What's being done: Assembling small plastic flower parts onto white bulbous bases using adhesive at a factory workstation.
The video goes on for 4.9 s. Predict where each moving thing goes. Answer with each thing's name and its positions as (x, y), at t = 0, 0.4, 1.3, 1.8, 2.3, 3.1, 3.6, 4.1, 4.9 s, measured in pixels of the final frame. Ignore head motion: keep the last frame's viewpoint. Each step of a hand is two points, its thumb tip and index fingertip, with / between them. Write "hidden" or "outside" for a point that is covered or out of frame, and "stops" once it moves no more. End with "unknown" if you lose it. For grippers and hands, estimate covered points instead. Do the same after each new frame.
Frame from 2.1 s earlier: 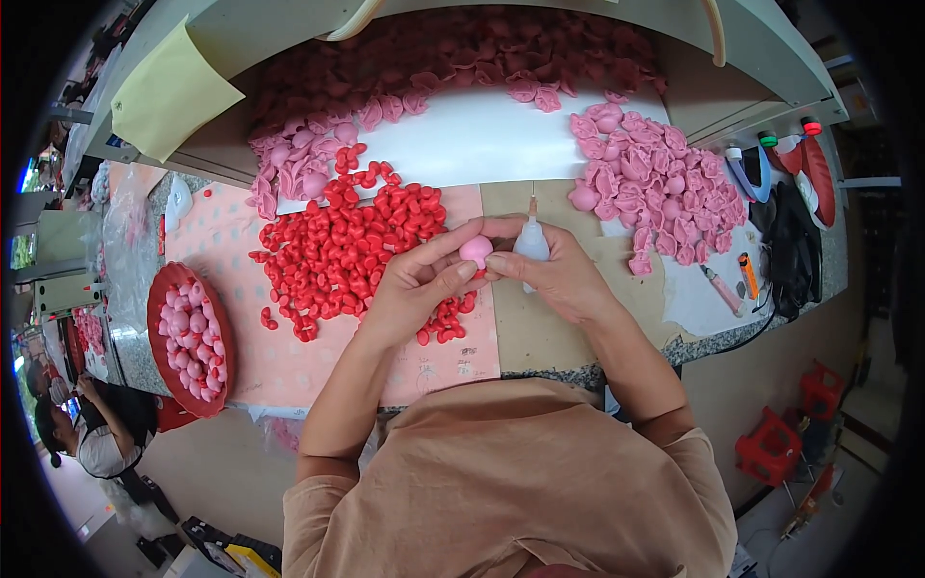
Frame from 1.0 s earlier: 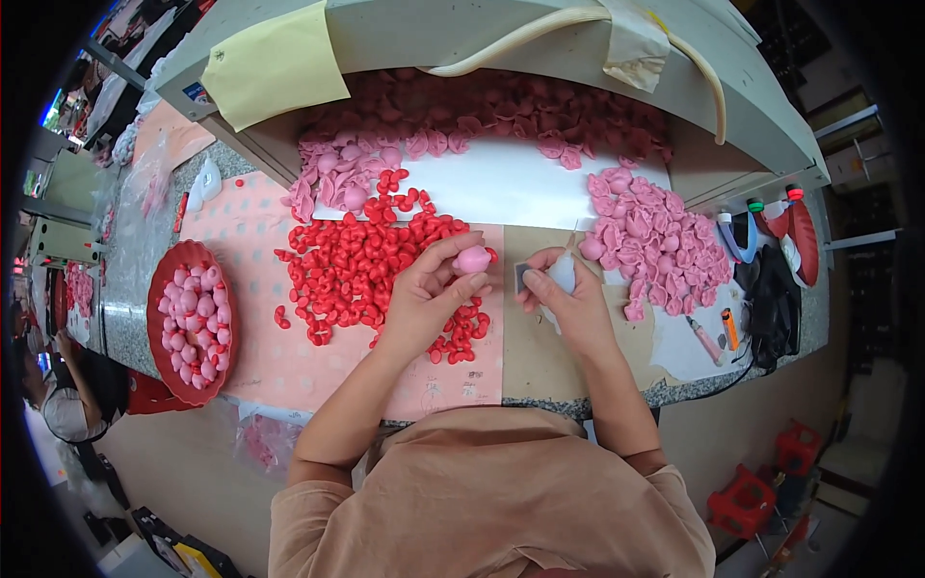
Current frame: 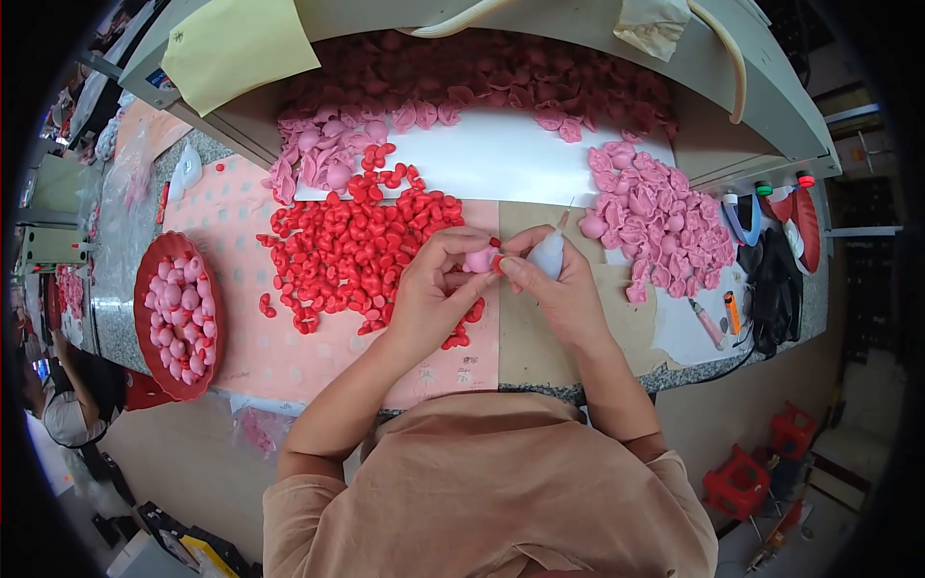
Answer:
pink plastic bulb with red parts: (480, 260) (479, 263) (485, 261) (484, 260) (484, 259) (482, 261) (481, 259) (479, 260) (473, 242)
translucent glue bottle: (548, 256) (542, 263) (552, 257) (543, 264) (547, 262) (542, 266) (539, 266) (541, 261) (586, 284)
small red and gray scraper piece: (499, 262) (493, 259) (502, 257) (495, 264) (498, 263) (494, 263) (491, 265) (494, 260) (532, 226)
crumpled white tissue: (586, 277) (586, 277) (586, 277) (586, 277) (586, 277) (586, 277) (586, 277) (572, 279) (554, 281)
left hand: (489, 276)/(482, 241) (490, 279)/(487, 245) (491, 279)/(486, 245) (493, 278)/(487, 245) (493, 278)/(486, 246) (493, 278)/(486, 247) (488, 274)/(481, 245) (488, 275)/(481, 244) (477, 262)/(476, 220)
right hand: (509, 264)/(512, 247) (505, 260)/(510, 253) (509, 259)/(514, 254) (507, 262)/(510, 257) (507, 261)/(510, 256) (508, 259)/(512, 254) (506, 259)/(511, 253) (509, 253)/(512, 248) (573, 281)/(577, 260)

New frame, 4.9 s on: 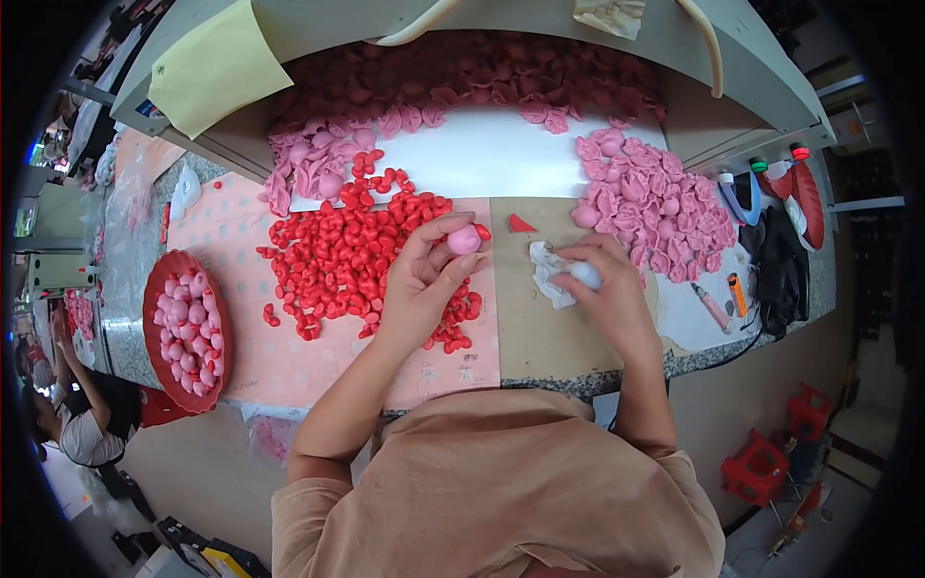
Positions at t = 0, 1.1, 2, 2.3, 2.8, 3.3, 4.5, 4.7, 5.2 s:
pink plastic bulb with red parts: (464, 240) (473, 256) (478, 253) (485, 258) (484, 249) (485, 253) (481, 248) stops
translucent glue bottle: (582, 275) (531, 233) (598, 235) (545, 249) (540, 246) (541, 247) (534, 247) (534, 247) (542, 245)
crumpled white tissue: (549, 273) (489, 226) (549, 233) (571, 230) stops
left hand: (469, 259)/(466, 217) (477, 275)/(470, 234) (475, 273)/(476, 233) (476, 275)/(481, 229) (470, 267)/(472, 223) (474, 275)/(478, 227) (469, 259)/(475, 224) stops
right hand: (569, 272)/(572, 250) (493, 233)/(493, 212) (566, 222)/(563, 208) (507, 257)/(492, 235) (501, 258)/(490, 237) (502, 260)/(493, 240) (499, 249)/(486, 239) (498, 252)/(484, 239) (504, 248)/(492, 235)

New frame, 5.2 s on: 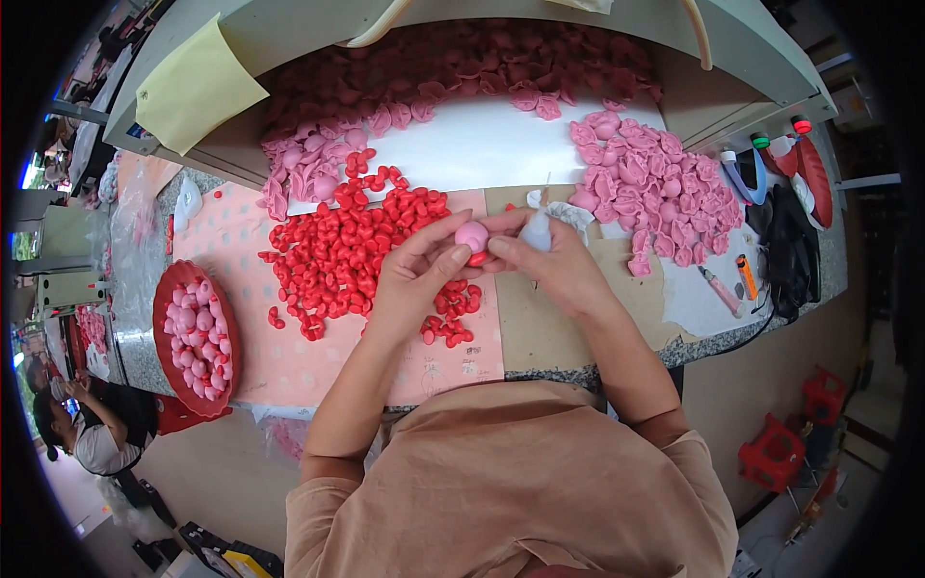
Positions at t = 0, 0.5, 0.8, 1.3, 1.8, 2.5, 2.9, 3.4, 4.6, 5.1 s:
pink plastic bulb with red parts: (471, 238) (445, 225) (459, 234) (460, 230) (461, 234) (471, 240) stops
translucent glue bottle: (536, 234) (531, 223) (544, 213) (529, 206) (560, 209) (527, 240) (537, 230) (531, 235) stops
small red and gray scraper piece: (510, 207) (512, 210) (513, 203) (517, 193) (510, 214) (468, 246) (476, 238) (472, 243) stops
left hand: (461, 251)/(463, 214) (434, 240)/(436, 197) (458, 256)/(449, 200) (459, 251)/(453, 201) (465, 256)/(455, 205) (477, 263)/(470, 215) stops
right hand: (498, 240)/(486, 228) (528, 220)/(531, 202) (524, 215)/(531, 196) (525, 210)/(531, 188) (518, 206)/(523, 189) (486, 247)/(491, 235) (494, 240)/(499, 231) (489, 245)/(496, 236) stops

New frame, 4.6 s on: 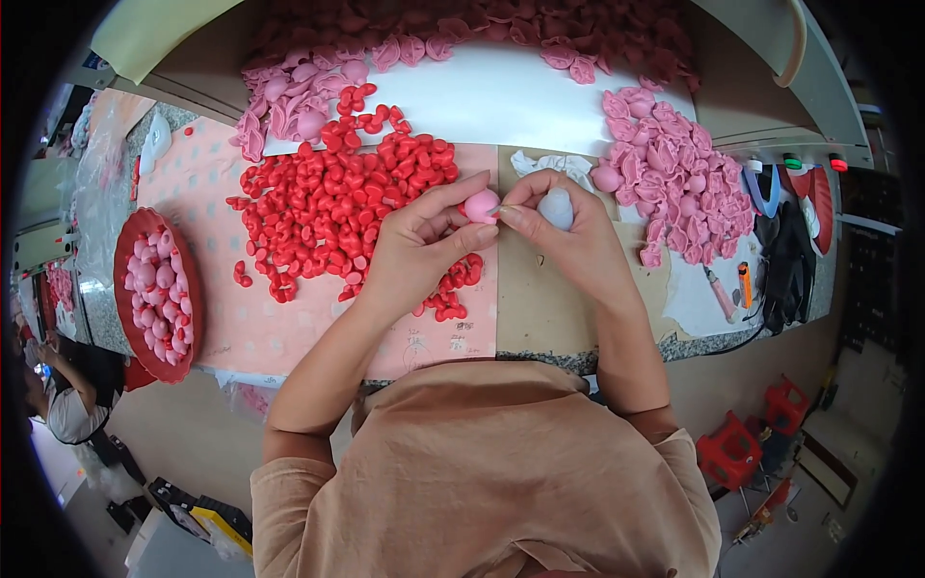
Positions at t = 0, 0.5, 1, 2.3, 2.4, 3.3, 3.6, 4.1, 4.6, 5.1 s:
pink plastic bulb with red parts: (481, 207) (479, 205) (477, 205) (462, 196) (456, 187) (454, 187) (456, 191) (451, 185) (435, 184) (434, 189)
translucent glue bottle: (556, 210) (551, 211) (550, 209) (537, 204) (541, 203) (517, 221) (528, 204) (518, 218) (558, 201) (570, 197)
small red and gray scraper piece: (494, 212) (490, 217) (490, 213) (483, 206) (485, 205) (462, 229) (465, 204) (458, 220) (494, 212) (515, 194)
left hand: (487, 231)/(485, 180) (483, 228)/(482, 178) (479, 227)/(477, 176) (443, 200)/(450, 159) (441, 198)/(447, 157) (443, 199)/(449, 158) (443, 202)/(445, 158) (434, 194)/(439, 150) (426, 189)/(440, 159) (397, 170)/(430, 167)
right hand: (504, 218)/(507, 204) (500, 217)/(504, 206) (501, 215)/(505, 206) (495, 207)/(501, 196) (501, 207)/(505, 197) (482, 225)/(488, 217) (481, 210)/(487, 206) (477, 218)/(486, 212) (511, 209)/(518, 205) (530, 194)/(535, 188)

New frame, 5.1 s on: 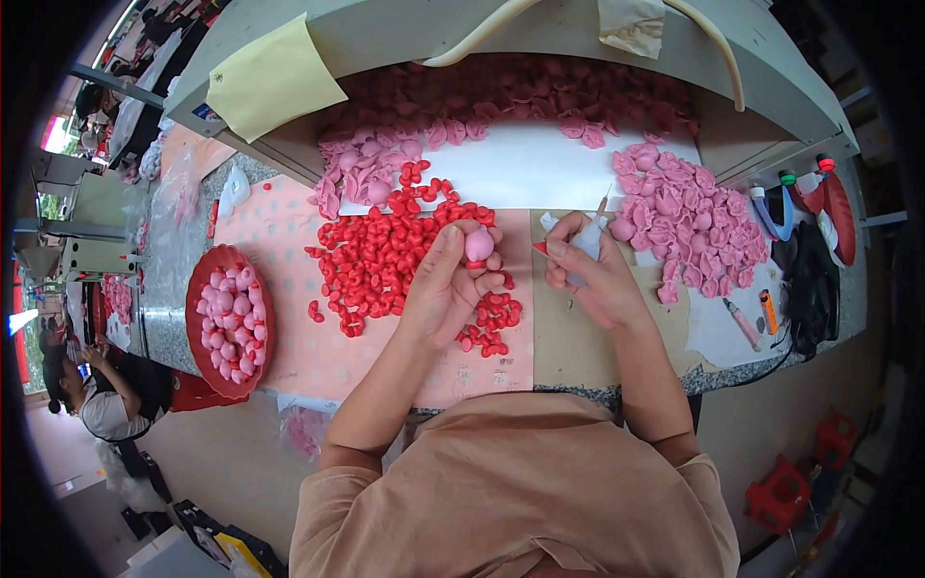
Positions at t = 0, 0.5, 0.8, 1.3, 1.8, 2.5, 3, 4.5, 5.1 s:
pink plastic bulb with red parts: (478, 246) (473, 257) (484, 249) (487, 244) (487, 243) (496, 268) (500, 264) (485, 266) (453, 283)
translucent glue bottle: (584, 246) (581, 245) (582, 244) (582, 241) (582, 241) (550, 258) (569, 246) (602, 235) (592, 241)
small red and gray scraper piece: (541, 247) (537, 247) (538, 243) (539, 239) (538, 239) (502, 254) (521, 248) (554, 230) (545, 241)
left hand: (449, 231)/(475, 228) (445, 227)/(489, 227) (456, 231)/(491, 214) (466, 237)/(492, 213) (464, 236)/(492, 222) (480, 248)/(508, 245) (478, 246)/(509, 249) (499, 262)/(500, 256) (428, 250)/(456, 274)
right hand: (552, 245)/(557, 241) (550, 247)/(553, 241) (552, 244)/(554, 241) (554, 239)/(555, 238) (553, 240)/(554, 237) (513, 263)/(516, 258) (526, 250)/(532, 244) (567, 229)/(570, 228) (557, 235)/(558, 232)

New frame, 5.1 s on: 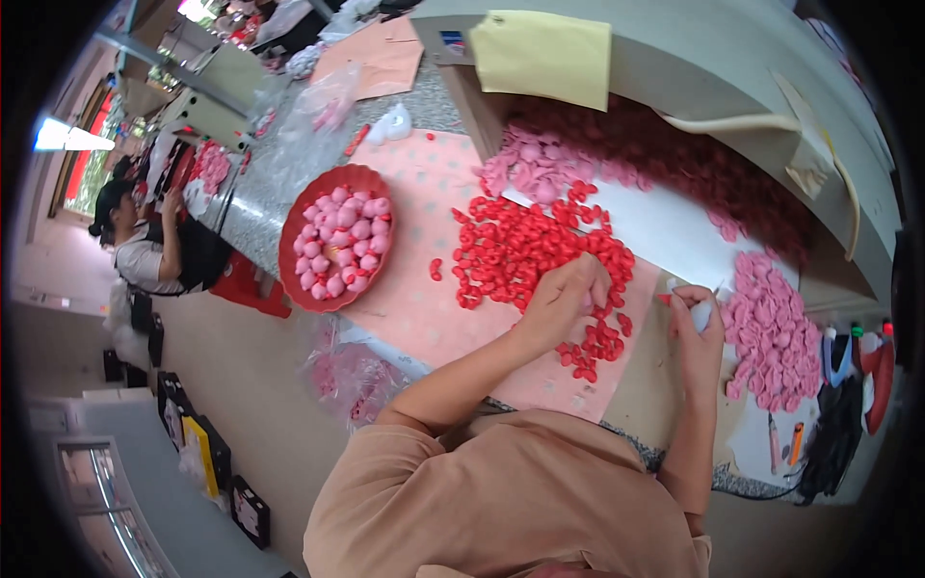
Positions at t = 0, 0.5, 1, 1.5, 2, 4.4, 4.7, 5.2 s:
translucent glue bottle: (699, 315) (697, 303) (701, 338) (690, 352) (692, 367) (614, 253) (619, 252) (620, 256)
left hand: (581, 263)/(590, 294) (300, 224)/(310, 217) outside outside outside outside (520, 543)/outside (660, 433)/(686, 429)
right hand: (676, 298)/(676, 296) (674, 290)/(674, 276) (683, 315)/(684, 301) (681, 334)/(679, 322) (676, 346)/(678, 336) (602, 255)/(603, 239) stops

